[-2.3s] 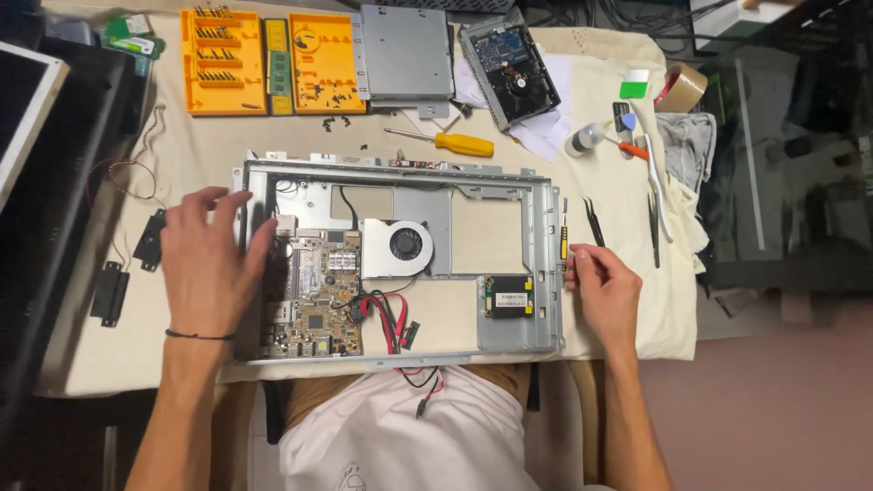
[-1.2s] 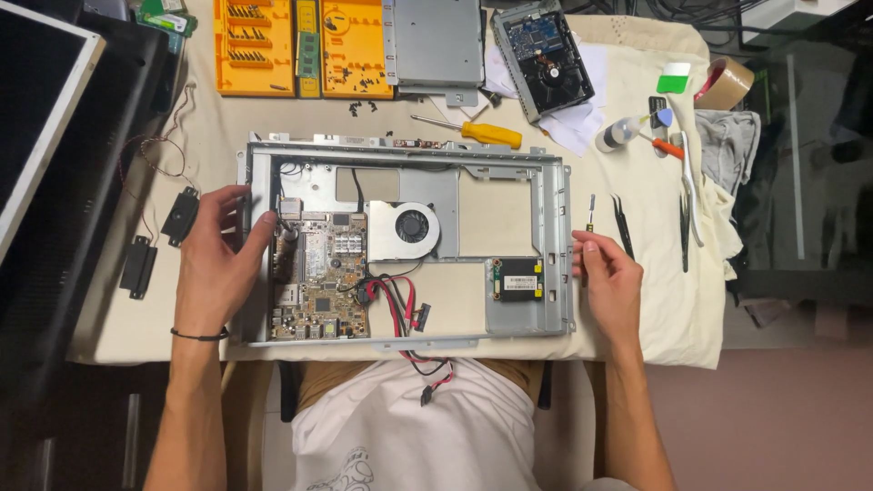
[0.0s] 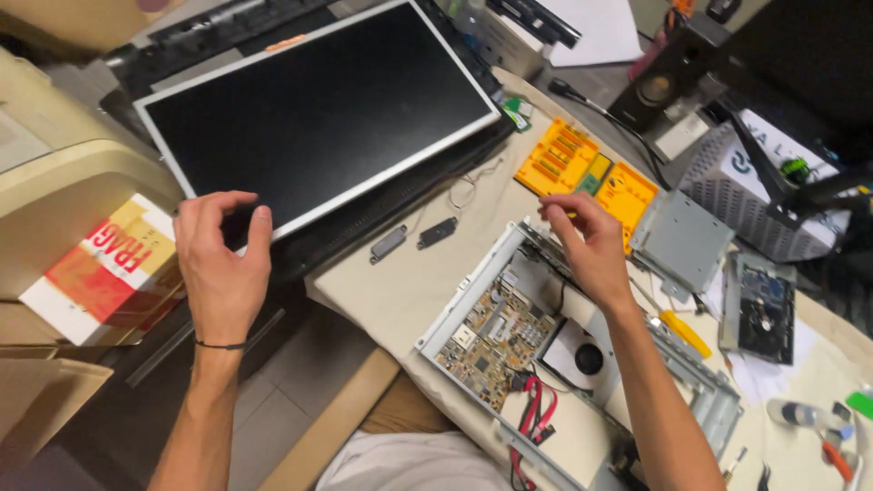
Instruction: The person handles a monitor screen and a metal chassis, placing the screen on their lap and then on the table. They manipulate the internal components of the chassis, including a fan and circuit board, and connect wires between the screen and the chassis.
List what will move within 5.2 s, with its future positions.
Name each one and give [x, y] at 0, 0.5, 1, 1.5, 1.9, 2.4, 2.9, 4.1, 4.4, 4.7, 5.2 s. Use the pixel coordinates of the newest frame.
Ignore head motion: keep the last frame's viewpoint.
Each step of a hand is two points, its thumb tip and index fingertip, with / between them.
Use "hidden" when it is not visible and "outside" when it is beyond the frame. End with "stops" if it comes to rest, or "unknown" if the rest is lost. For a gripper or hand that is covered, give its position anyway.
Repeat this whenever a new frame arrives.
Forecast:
LCD screen panel with silver frame: [316, 123] [319, 122] [307, 102] [398, 119] [615, 310] [652, 408] [639, 414] outside outside outside outside
left hand: [262, 213]/[251, 199] [219, 177]/[182, 165] [180, 156]/[128, 148] [128, 108]/[128, 87] [392, 241]/[383, 179] [486, 296]/[488, 248] [510, 316]/[516, 258] unknown
right hand: [549, 206]/[542, 196] [471, 84]/[478, 80] [487, 63]/[486, 61] [674, 115]/[658, 122] [860, 442]/[829, 426] outside outside outside outside outside outside

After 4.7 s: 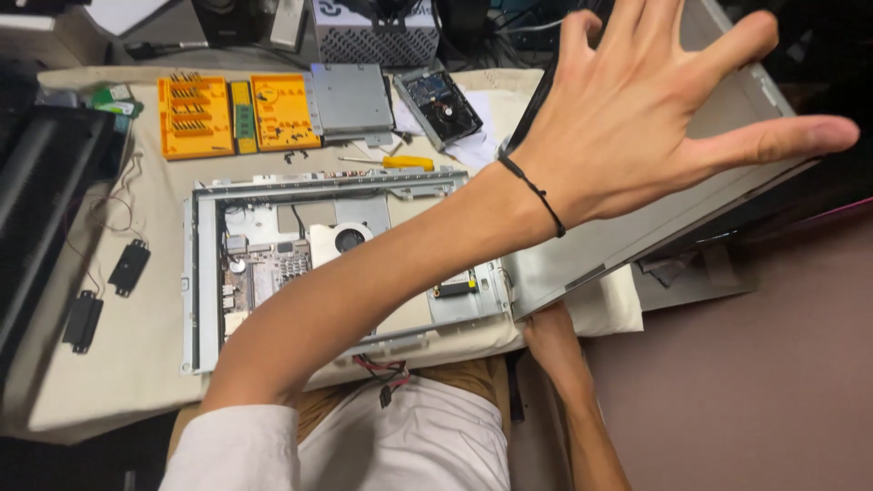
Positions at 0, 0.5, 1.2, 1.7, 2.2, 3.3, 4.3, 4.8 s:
LCD screen panel with silver frame: [655, 211] [706, 175] [662, 151] [651, 137] [637, 146] [638, 132] [646, 140] [657, 163]
thin black screen wires: hidden hidden [508, 240] [522, 255] [493, 226] [520, 250] [489, 224] [492, 235]
left hand: [811, 159]/[761, 42] [770, 211]/[786, 96] [507, 250]/[494, 251] [514, 244]/[502, 252] [486, 248]/[480, 247] [515, 241]/[508, 243] [473, 247]/[479, 234] [476, 245]/[476, 245]
right hand: [563, 294]/[570, 263] [640, 266]/[686, 228] [709, 146]/[719, 134] [713, 101]/[720, 87] [689, 134]/[695, 126] [674, 111]/[677, 110] [646, 183]/[644, 192] [703, 210]/[727, 220]

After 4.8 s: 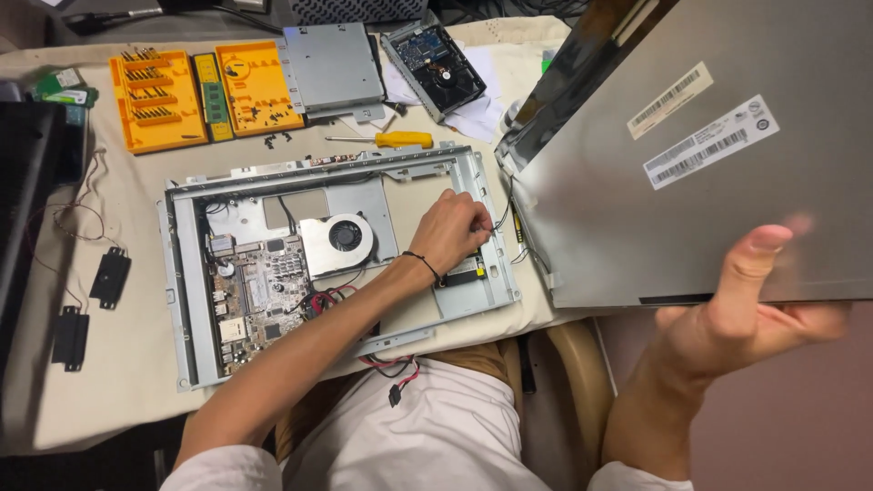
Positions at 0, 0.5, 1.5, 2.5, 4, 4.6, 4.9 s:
LCD screen panel with silver frame: [709, 157] [679, 156] [689, 170] [697, 178] [706, 183] [681, 170] [642, 157]
thin black screen wires: [502, 218] [486, 223] [510, 267] [514, 262] [513, 267] [505, 266] [508, 273]
left hand: [484, 230]/[484, 230] [484, 236]/[479, 237] [511, 300]/[499, 280] [509, 277]/[500, 269] [483, 268]/[491, 264] [484, 271]/[481, 276] [480, 277]/[480, 286]
right hand: [767, 220]/[795, 230] [746, 208]/[792, 229] [742, 234]/[777, 241] [759, 240]/[778, 228] [754, 248]/[768, 238] [688, 242]/[695, 243] [636, 247]/[636, 265]

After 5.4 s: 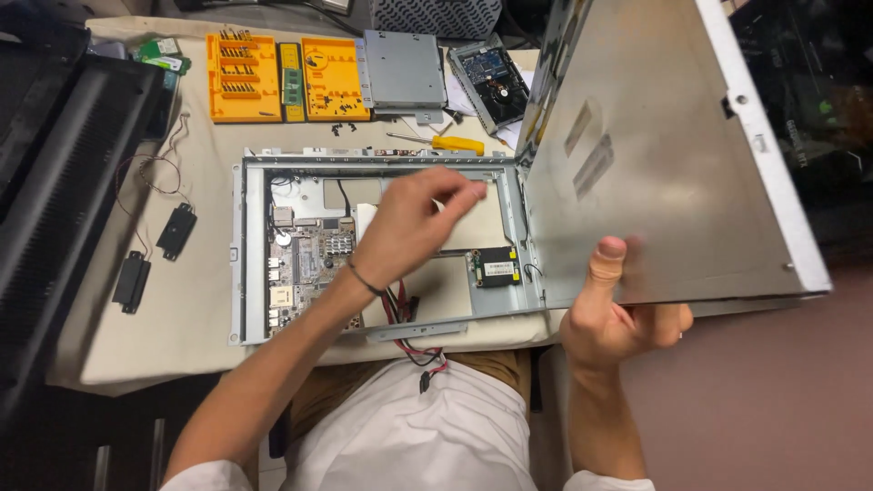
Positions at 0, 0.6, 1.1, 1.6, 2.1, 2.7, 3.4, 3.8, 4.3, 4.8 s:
LCD screen panel with silver frame: [648, 164] [399, 213] [384, 243] [393, 255] [391, 252] [393, 236] [398, 232] [396, 239] [392, 235] [394, 243]
left hand: [479, 195]/[480, 202] [209, 118]/[312, 111] [237, 236]/[251, 188] [238, 233]/[254, 213] [236, 237]/[245, 213] [247, 212]/[223, 176] [250, 217]/[229, 177] [261, 191]/[234, 160] [257, 184]/[231, 150] [270, 195]/[238, 156]
right hand: [610, 241]/[629, 242] [435, 297]/[396, 255] [374, 310]/[342, 295] [522, 192]/[515, 181] [532, 183]/[528, 170] [540, 178]/[535, 162] [548, 173]/[544, 158] [536, 164]/[530, 146] [535, 162]/[528, 145] [533, 159]/[522, 148]

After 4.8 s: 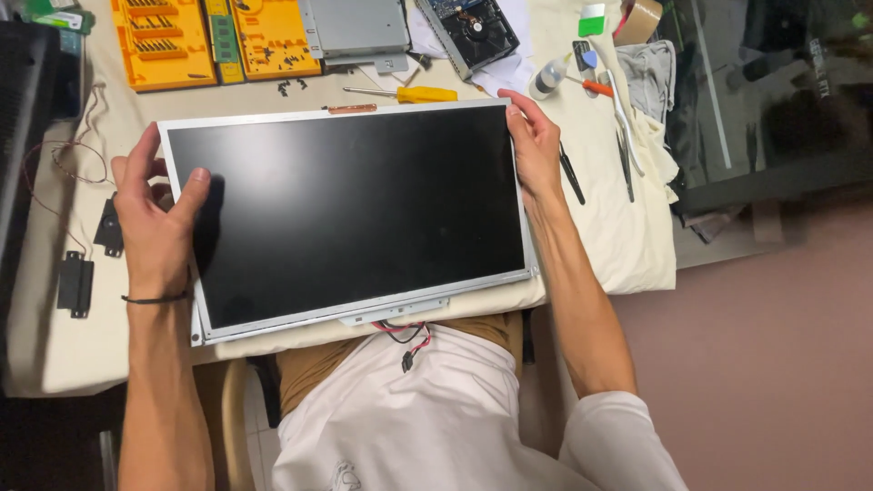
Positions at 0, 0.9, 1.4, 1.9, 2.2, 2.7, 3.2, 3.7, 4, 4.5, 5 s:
left hand: [201, 172]/[156, 127] [178, 162]/[152, 126] [174, 168]/[147, 126] [191, 158]/[157, 122] [188, 155]/[155, 117] [189, 159]/[153, 119] [182, 166]/[151, 124] [171, 164]/[149, 128] [168, 162]/[150, 126] [172, 156]/[158, 129] [184, 148]/[167, 131]
right hand: [508, 105]/[496, 92] [497, 118]/[491, 103] [496, 114]/[489, 103] [505, 108]/[497, 100] [506, 106]/[497, 96] [504, 108]/[500, 98] [498, 113]/[491, 101] [496, 113]/[490, 104] [495, 115]/[486, 104] [492, 118]/[485, 105] [498, 124]/[490, 106]

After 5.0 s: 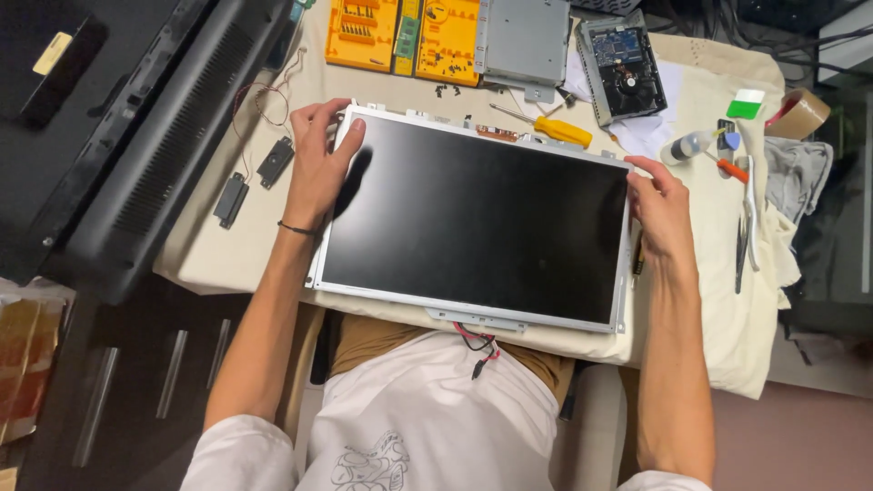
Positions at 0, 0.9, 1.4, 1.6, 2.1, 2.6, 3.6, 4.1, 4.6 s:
LCD screen panel with silver frame: [475, 221] [475, 223] [475, 223] [477, 222] [472, 224] [477, 223] [469, 221] [474, 223] [480, 240]
metal chassis with fan and circuit board: [472, 319] [467, 325] [466, 325] [467, 323] [467, 327] [471, 322] [467, 326] [471, 327] [485, 353]
left hand: [364, 119]/[350, 101] [333, 98]/[359, 113] [339, 99]/[365, 118] [347, 100]/[365, 108] [362, 106]/[368, 90] [352, 104]/[369, 91] [295, 188]/[332, 151] [326, 206]/[344, 191] [313, 214]/[331, 200]
right hand: [632, 176]/[628, 157] [635, 175]/[630, 160] [636, 174]/[629, 163] [635, 171]/[631, 155] [625, 164]/[613, 159] [635, 165]/[618, 155] [632, 247]/[615, 217] [626, 250]/[614, 238] [656, 263]/[641, 248]

